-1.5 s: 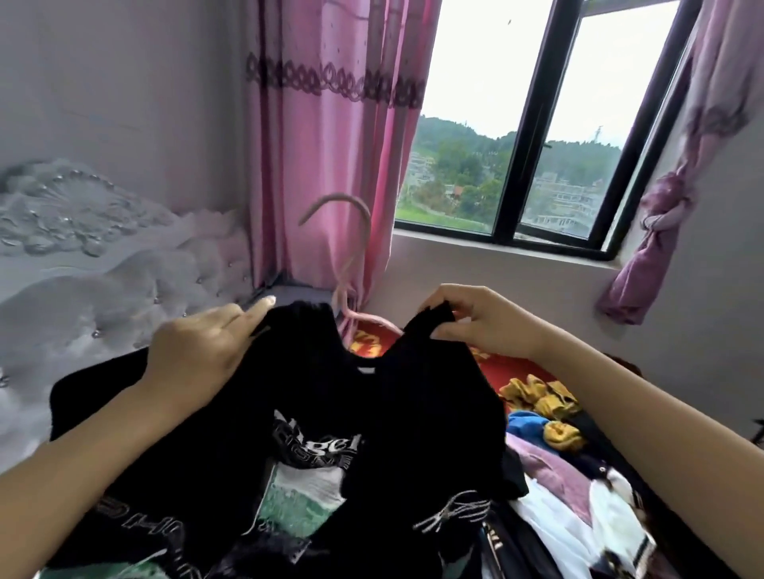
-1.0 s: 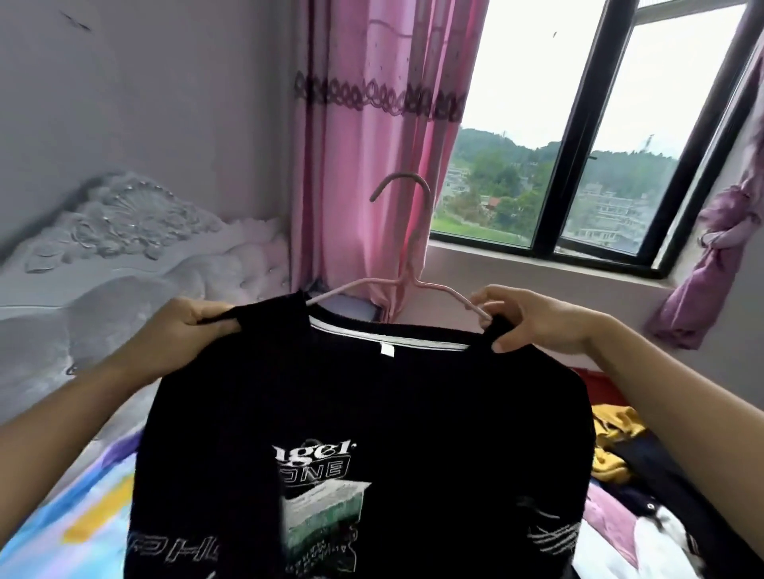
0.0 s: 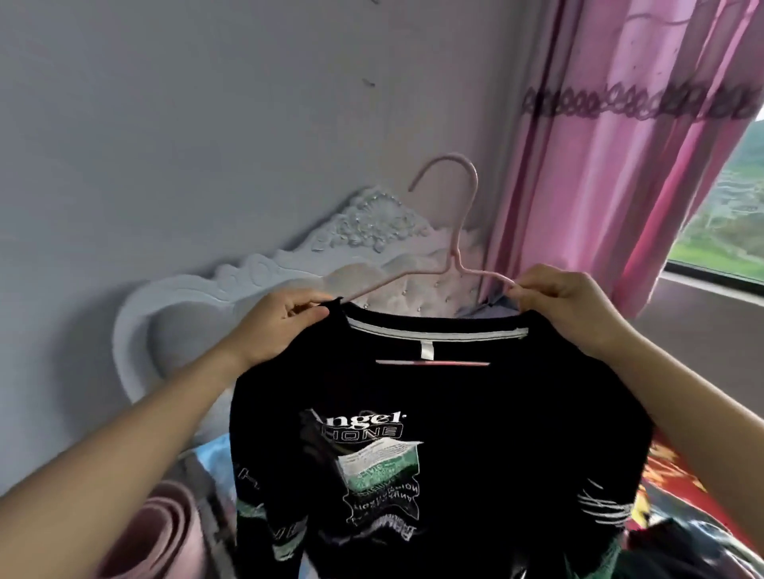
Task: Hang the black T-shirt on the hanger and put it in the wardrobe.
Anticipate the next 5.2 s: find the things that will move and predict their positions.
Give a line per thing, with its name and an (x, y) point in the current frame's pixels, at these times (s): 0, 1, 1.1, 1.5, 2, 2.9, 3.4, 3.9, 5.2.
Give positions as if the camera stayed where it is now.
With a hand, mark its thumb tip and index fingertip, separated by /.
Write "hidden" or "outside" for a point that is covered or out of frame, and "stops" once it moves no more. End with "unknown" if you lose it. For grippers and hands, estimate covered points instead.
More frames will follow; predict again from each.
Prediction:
right hand: (506, 294)/(503, 300) outside unknown

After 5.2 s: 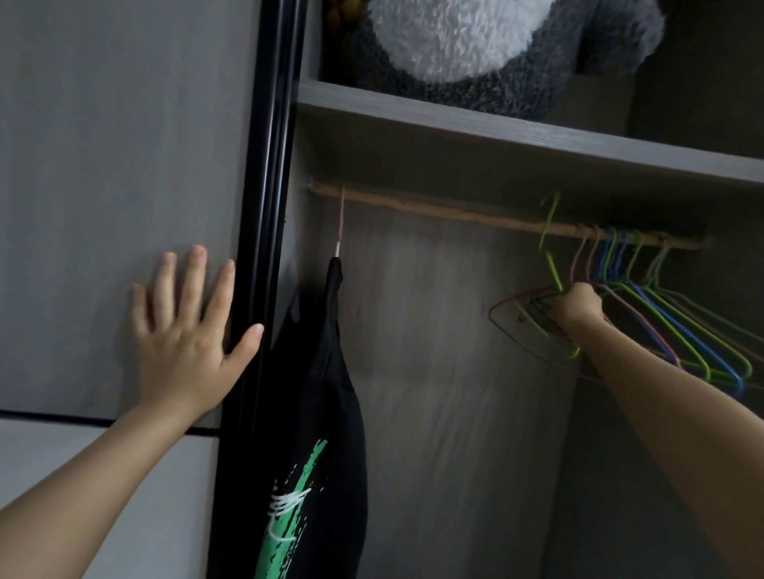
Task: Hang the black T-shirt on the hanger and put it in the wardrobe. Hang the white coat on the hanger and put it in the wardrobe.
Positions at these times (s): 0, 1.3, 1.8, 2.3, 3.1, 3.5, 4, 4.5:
lime green hanger: (554, 275) hidden hidden outside outside stops
left hand: (257, 318)/(224, 261) outside outside outside outside outside unknown

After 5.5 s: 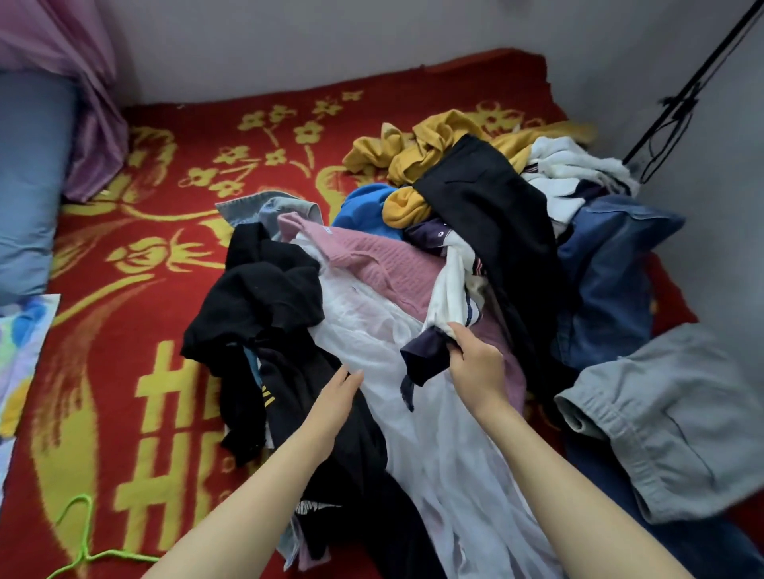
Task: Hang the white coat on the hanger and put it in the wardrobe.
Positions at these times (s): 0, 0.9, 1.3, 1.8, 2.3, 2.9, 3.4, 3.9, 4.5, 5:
white coat with navy collar: (451, 298) (304, 476) (181, 547) outside outside outside outside outside outside outside
left hand: (362, 368)/(347, 359) (261, 513)/(286, 509) outside outside (51, 479)/(145, 510) outside outside unknown
right hand: (456, 341)/(441, 325) outside (239, 553)/(287, 511) (272, 489)/(275, 484) outside (188, 509)/(216, 418) outside outside outside outside

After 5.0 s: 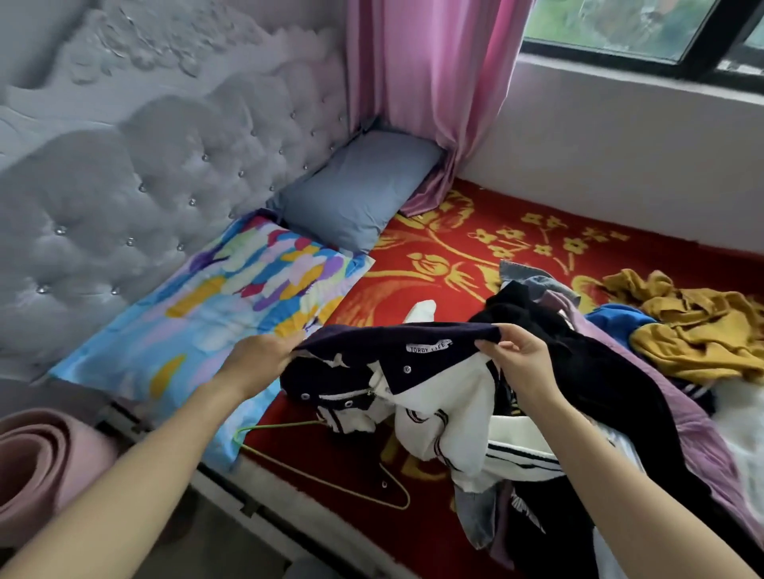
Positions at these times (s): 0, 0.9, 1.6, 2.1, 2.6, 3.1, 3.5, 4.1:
lime green hanger: (322, 454) (322, 454) (305, 468) (365, 471) (374, 346) (349, 313) (364, 303) (353, 301)
white coat with navy collar: (424, 394) (307, 327) (323, 343) (323, 343) (323, 343) (314, 343) (326, 351) (330, 365)
left hand: (299, 346)/(311, 325) (278, 378)/(286, 346) (266, 474)/(278, 441) (319, 469)/(331, 419) (311, 330)/(324, 324) (291, 287)/(293, 273) (302, 284)/(310, 267) (298, 294)/(315, 294)
right hand: (475, 343)/(475, 332) (360, 410)/(381, 394) (374, 485)/(386, 469) (429, 507)/(444, 535) (413, 379)/(417, 373) (354, 292)/(347, 308) (381, 297)/(376, 319) (362, 298)/(350, 307)

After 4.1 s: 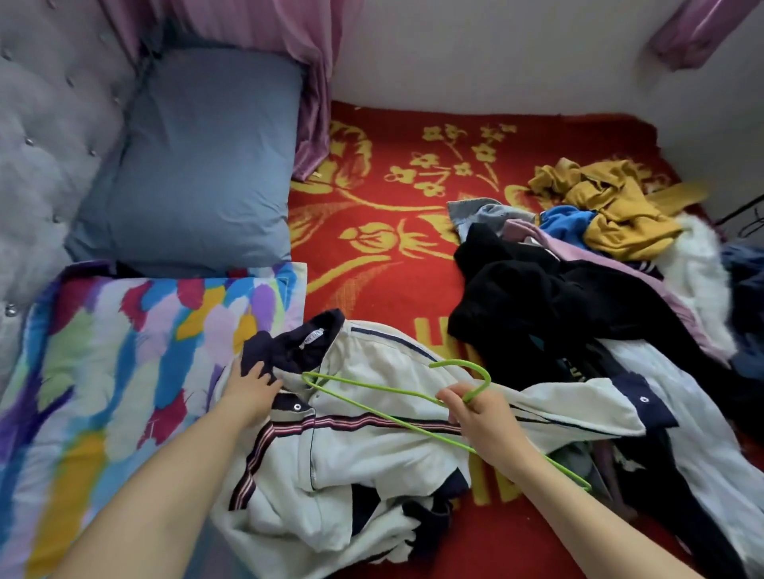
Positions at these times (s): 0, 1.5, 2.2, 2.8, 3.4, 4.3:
lime green hanger: (444, 408) (478, 386) outside hidden hidden hidden
white coat with navy collar: (352, 442) (377, 456) (535, 466) (614, 479) (499, 521) outside
left hand: (265, 390)/(281, 369) (334, 402)/(333, 314) (718, 397)/(534, 238) unknown
right hand: (439, 388)/(442, 417) (448, 341)/(448, 379) outside outside outside (711, 263)/(667, 254)

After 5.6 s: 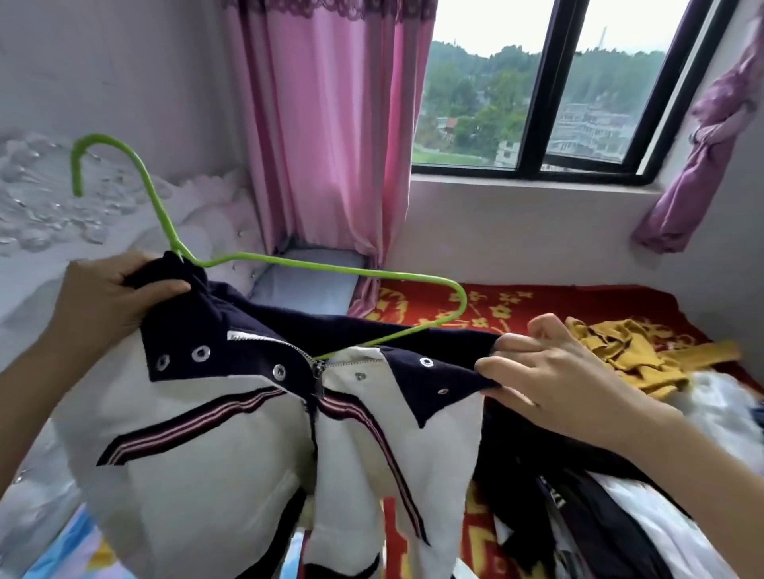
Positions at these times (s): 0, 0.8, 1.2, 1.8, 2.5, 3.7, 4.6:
lime green hanger: (203, 265) (346, 216) (274, 156) hidden hidden hidden hidden
white coat with navy collar: (286, 442) (351, 400) (320, 382) outside hidden hidden hidden
left hand: (174, 273)/(177, 266) (336, 230)/(320, 212) (264, 174)/(237, 143) unknown
right hand: (476, 373)/(483, 380) (412, 209)/(383, 192) (456, 151)/(446, 101) (213, 252)/(246, 238) unknown

